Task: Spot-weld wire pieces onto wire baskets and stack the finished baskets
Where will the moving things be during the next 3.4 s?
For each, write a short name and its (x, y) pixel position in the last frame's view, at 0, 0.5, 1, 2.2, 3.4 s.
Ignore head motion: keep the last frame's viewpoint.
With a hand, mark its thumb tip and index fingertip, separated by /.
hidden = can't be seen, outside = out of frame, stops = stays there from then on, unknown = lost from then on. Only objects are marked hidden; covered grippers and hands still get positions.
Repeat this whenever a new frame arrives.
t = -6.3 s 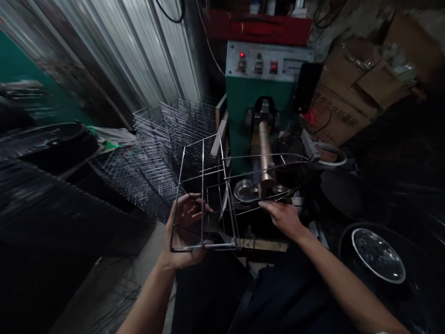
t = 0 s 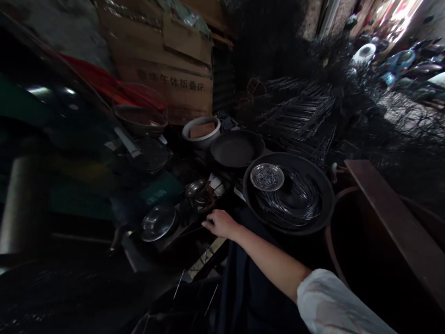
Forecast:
wire basket: hidden hidden outside (99, 304) (106, 277)
U-shaped wire piece: (202, 225) (195, 227) (154, 233) (125, 262) (131, 235)
right hand: (200, 227)/(208, 227) (196, 225)/(207, 226) (156, 226)/(179, 224) (123, 255)/(149, 240) (126, 232)/(151, 222)

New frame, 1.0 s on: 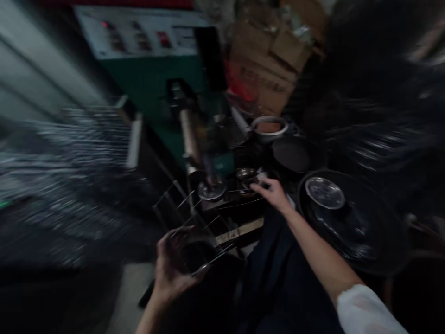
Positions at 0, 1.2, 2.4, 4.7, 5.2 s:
wire basket: (192, 229) (200, 219) (201, 205) (205, 202) (204, 201)
U-shaped wire piece: (243, 190) (220, 201) (222, 185) hidden hidden
left hand: (208, 264)/(178, 232) (208, 257)/(186, 218) (206, 236)/(188, 202) (210, 241)/(180, 206) (204, 245)/(176, 209)
right hand: (251, 186)/(258, 193) (224, 195)/(237, 194) (223, 181)/(235, 183) unknown

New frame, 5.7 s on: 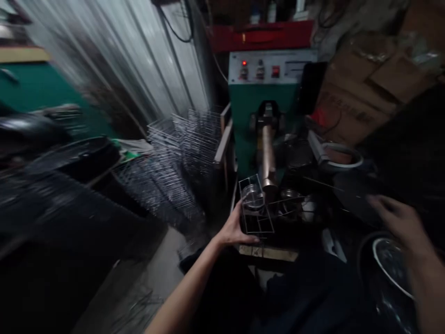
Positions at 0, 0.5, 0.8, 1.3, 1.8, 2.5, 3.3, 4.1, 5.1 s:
wire basket: (256, 206) (258, 224) (259, 232) (258, 227) (259, 224) (260, 221) (259, 219) (239, 282) (253, 274)
U-shaped wire piece: (327, 187) (304, 209) (288, 217) (287, 212) (288, 211) (289, 208) (290, 213) (288, 244) (291, 247)
left hand: (258, 239)/(247, 195) (253, 255)/(248, 216) (254, 266)/(248, 223) (252, 263)/(243, 218) (254, 257)/(245, 214) (256, 252)/(249, 211) (257, 248)/(252, 213) (215, 250)/(229, 247) (248, 323)/(242, 267)
right hand: (361, 192)/(365, 197) (333, 199)/(341, 208) (306, 207)/(313, 216) (304, 201)/(313, 210) (305, 199)/(312, 208) (306, 198)/(312, 205) (307, 200)/(312, 208) (309, 245)/(305, 239) (312, 252)/(312, 247)

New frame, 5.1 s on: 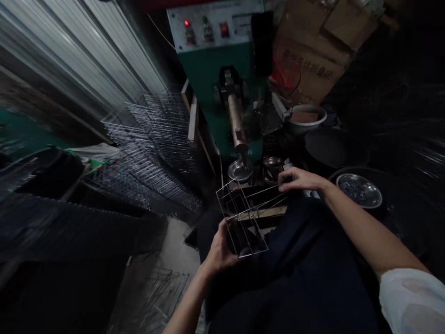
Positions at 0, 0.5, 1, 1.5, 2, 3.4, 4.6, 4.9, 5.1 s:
wire basket: (242, 219) (245, 193) (243, 186) (243, 184) (243, 182) (239, 177) (271, 248) (275, 277) (270, 276)
U-shaped wire piece: (268, 193) (262, 173) (258, 167) (259, 166) (259, 165) (257, 164) (261, 158) (255, 189) (249, 188)
left hand: (246, 251)/(233, 218) (248, 222)/(236, 196) (244, 212)/(232, 186) (245, 210)/(233, 186) (244, 207)/(234, 185) (241, 200)/(231, 179) (241, 258)/(238, 239) (208, 249)/(210, 238) (231, 200)/(231, 195)
right hand: (281, 190)/(283, 189) (267, 163)/(277, 168) (260, 159)/(271, 163) (261, 159)/(271, 162) (260, 157)/(271, 161) (258, 159)/(266, 163) (298, 171)/(292, 165) (272, 186)/(267, 189) (263, 189)/(260, 190)

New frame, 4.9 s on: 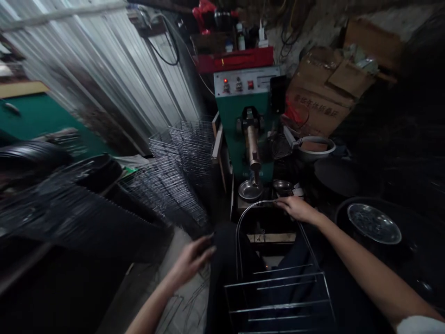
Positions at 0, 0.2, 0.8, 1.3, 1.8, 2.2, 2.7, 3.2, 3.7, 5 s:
wire basket: (278, 297) (273, 295) (285, 288) (281, 282) (278, 269) (276, 267) (277, 269) (282, 266) (280, 269) (246, 214)
U-shaped wire piece: (263, 203) (258, 202) (263, 195) (261, 188) (258, 185) (258, 183) (257, 184) (257, 183) (259, 184) (281, 196)
left hand: (217, 252)/(219, 243) (241, 211)/(241, 207) (252, 198)/(253, 202) (250, 191)/(249, 196) (248, 187)/(246, 192) (247, 186)/(246, 191) (245, 187)/(248, 189) (245, 188)/(249, 187) (245, 189)/(246, 188) (252, 239)/(239, 218)
right hand: (279, 202)/(274, 205) (271, 205)/(268, 206) (278, 197)/(276, 198) (274, 191)/(274, 195) (270, 186)/(272, 192) (269, 185)/(271, 191) (268, 185)/(271, 191) (269, 185)/(269, 190) (275, 186)/(278, 197) (350, 204)/(358, 207)

